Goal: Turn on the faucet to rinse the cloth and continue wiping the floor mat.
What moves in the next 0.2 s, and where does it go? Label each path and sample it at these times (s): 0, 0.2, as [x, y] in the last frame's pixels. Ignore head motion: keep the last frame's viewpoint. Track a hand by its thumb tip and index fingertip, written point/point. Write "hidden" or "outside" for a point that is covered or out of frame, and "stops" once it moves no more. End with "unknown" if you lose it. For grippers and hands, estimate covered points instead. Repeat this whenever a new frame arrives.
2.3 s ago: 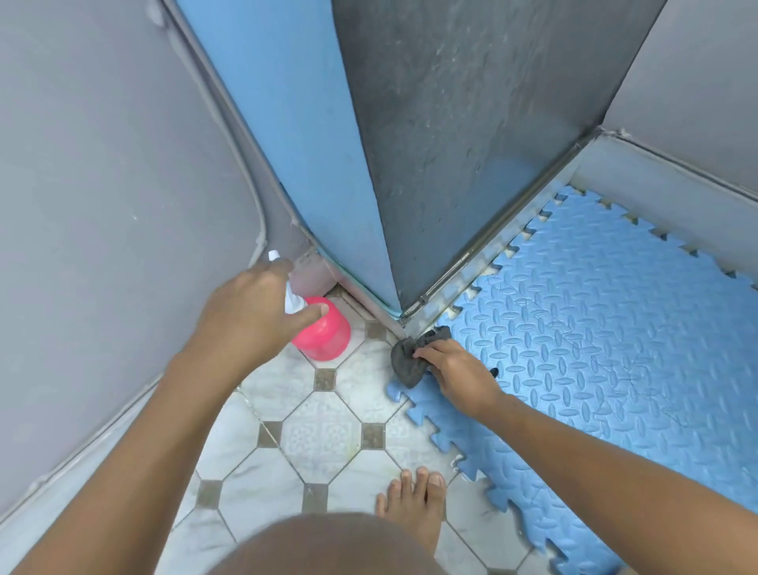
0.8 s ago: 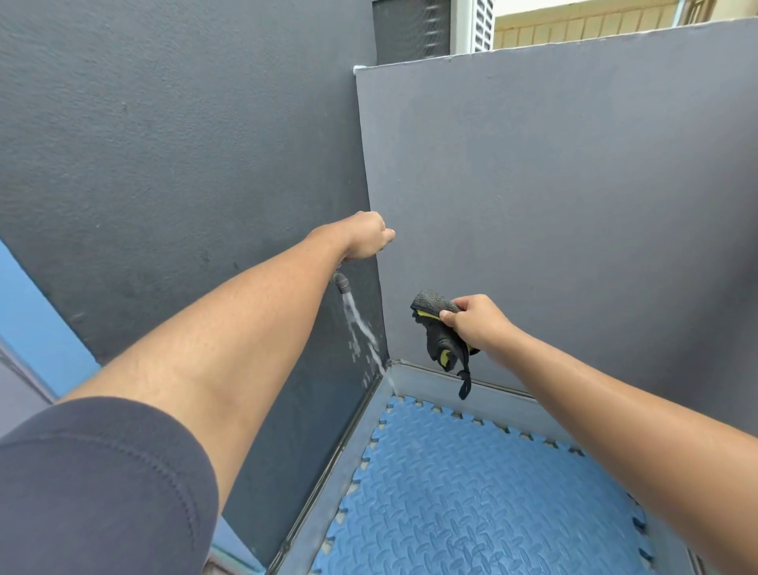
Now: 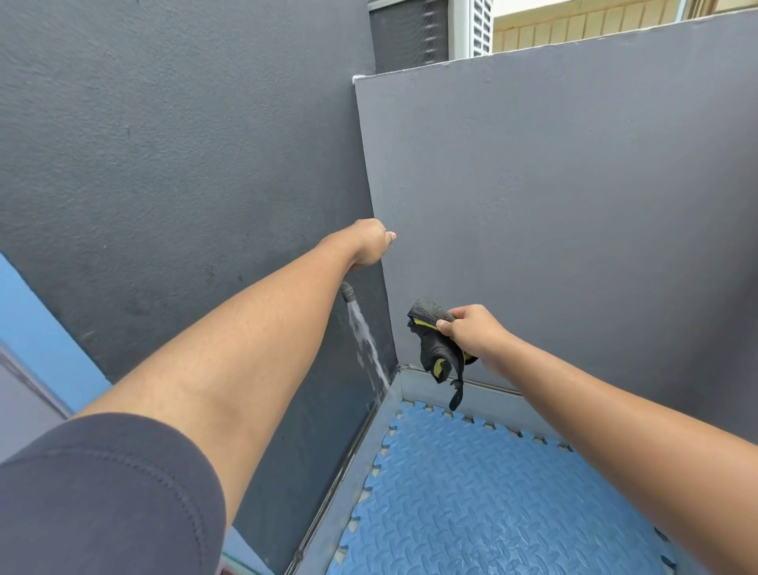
left hand: [386, 236]/[373, 254] [354, 245]/[349, 241]

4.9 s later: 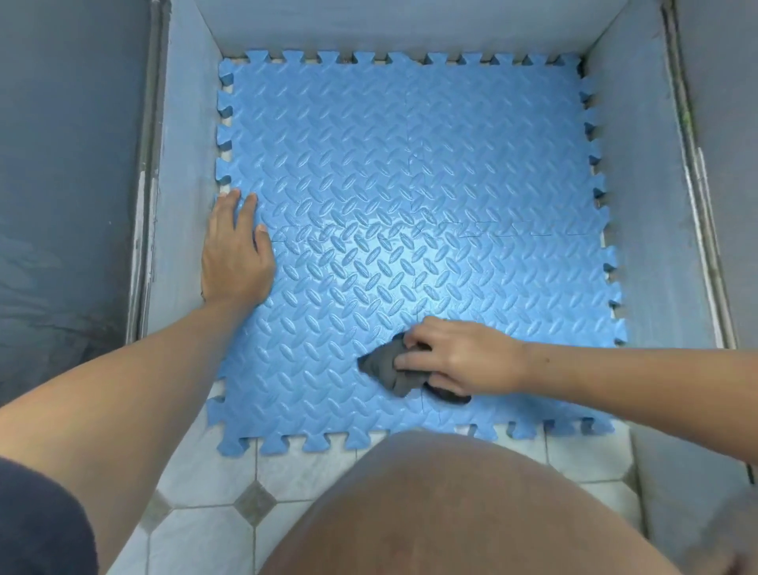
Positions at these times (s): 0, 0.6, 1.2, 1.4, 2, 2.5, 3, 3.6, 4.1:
dark gray and yellow cloth: [400, 365] [468, 323] [545, 251] [525, 393] [415, 172] [566, 99] [232, 109] [526, 98] [371, 324]
right hand: [427, 370]/[402, 361] [488, 339]/[466, 323] [557, 279]/[546, 255] [552, 400]/[535, 395] [410, 186]/[412, 162] [574, 91]/[598, 82] [253, 134]/[240, 118] [522, 115]/[532, 98] [396, 324]/[372, 320]

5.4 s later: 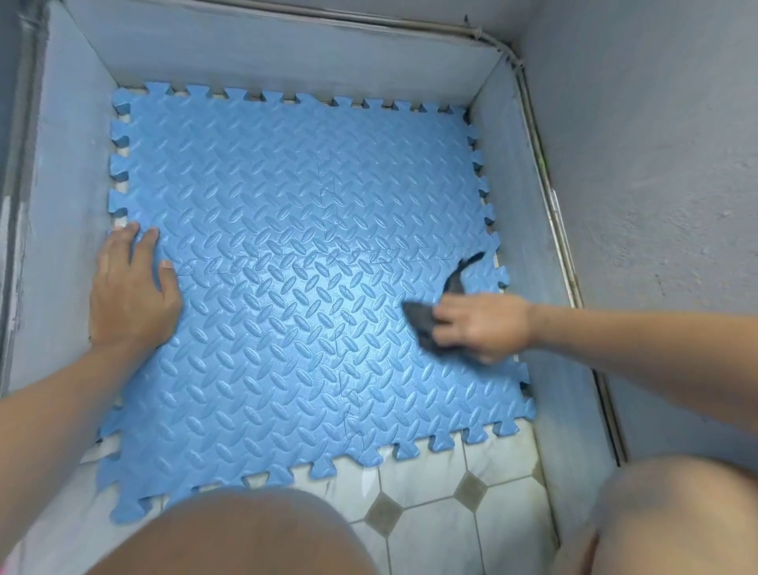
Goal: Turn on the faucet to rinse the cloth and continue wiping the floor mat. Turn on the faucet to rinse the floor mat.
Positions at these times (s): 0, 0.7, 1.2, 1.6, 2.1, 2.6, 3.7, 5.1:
dark gray and yellow cloth: [431, 325] [354, 122] [285, 125] [342, 158] [320, 215] [287, 268] outside outside
blue foam floor mat: [322, 270] [322, 270] [322, 270] [322, 270] [322, 270] [322, 270] [322, 270] [359, 288]
left hand: [161, 264]/[145, 233] [159, 265]/[146, 233] [160, 264]/[146, 233] [159, 264]/[144, 234] [159, 264]/[145, 234] [161, 263]/[147, 236] outside [127, 438]/[84, 463]
right hand: [455, 344]/[444, 340] [353, 145]/[362, 131] [318, 144]/[313, 119] [360, 185]/[359, 165] [360, 230]/[343, 208] [324, 287]/[316, 258] outside [207, 310]/[185, 314]

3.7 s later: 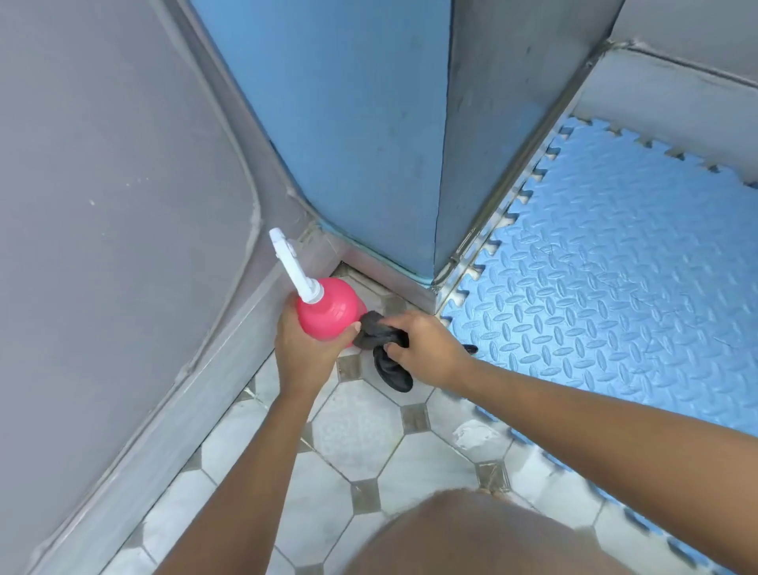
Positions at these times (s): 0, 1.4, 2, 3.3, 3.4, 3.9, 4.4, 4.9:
pink spray bottle: [326, 306] [308, 331] stops
dark gray and yellow cloth: [385, 347] [359, 310] stops
blue foam floor mat: [622, 296] [687, 348] [711, 356] [613, 205] [614, 207] [600, 193] [614, 193] [586, 195]
left hand: [361, 327]/[311, 289] [517, 317]/[453, 316] [655, 209]/[594, 233] outside outside outside outside outside
right hand: [394, 346]/[380, 334] [597, 278]/[580, 271] outside unknown

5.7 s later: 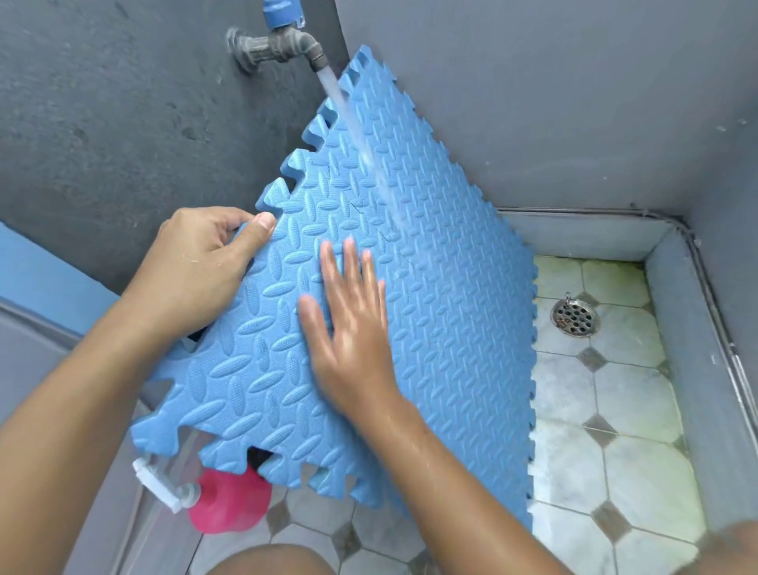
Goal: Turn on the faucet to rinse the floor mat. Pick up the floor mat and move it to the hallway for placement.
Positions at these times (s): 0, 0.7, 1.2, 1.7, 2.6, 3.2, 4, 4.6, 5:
blue foam floor mat: [385, 308] [381, 327] [364, 329] [408, 247] hidden hidden hidden outside outside
blue faucet handle: [282, 11] [282, 11] outside outside stops
left hand: [270, 212]/[274, 253] [271, 212]/[277, 248] [268, 215]/[279, 241] [293, 206]/[298, 229] unknown
right hand: [310, 302]/[328, 247] [409, 31]/[382, 89] outside/[324, 25] [416, 39]/[423, 78] unknown

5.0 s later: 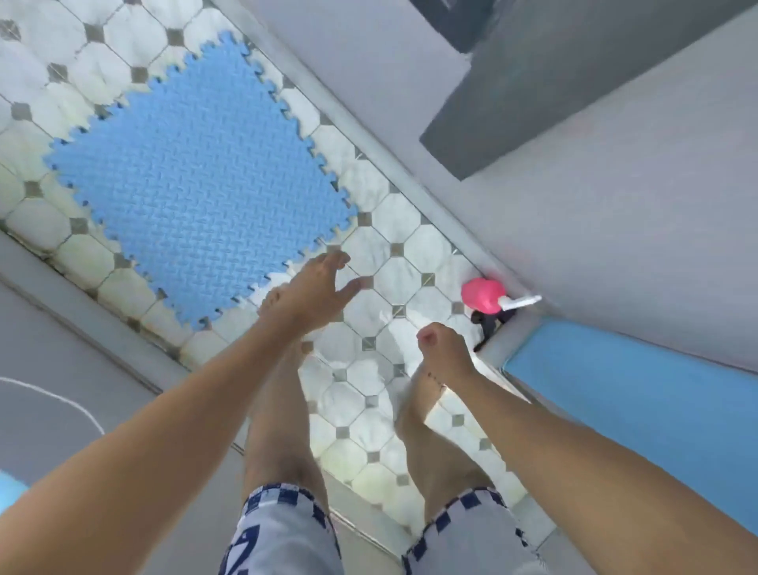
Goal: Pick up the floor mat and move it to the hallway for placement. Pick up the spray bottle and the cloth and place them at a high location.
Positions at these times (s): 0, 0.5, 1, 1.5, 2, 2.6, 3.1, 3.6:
pink spray bottle: [487, 296] [492, 298] [482, 295] [445, 317] [605, 509] outside outside outside
dark gray and yellow cloth: [489, 322] [489, 322] [492, 305] [506, 338] outside hidden outside outside
left hand: [360, 281]/[345, 263] [502, 329]/[497, 299] [495, 307]/[493, 299] [478, 332]/[473, 322] outside unknown
right hand: [426, 344]/[416, 346] [486, 348]/[486, 346] [452, 342]/[457, 337] [532, 337]/[532, 339] outside unknown

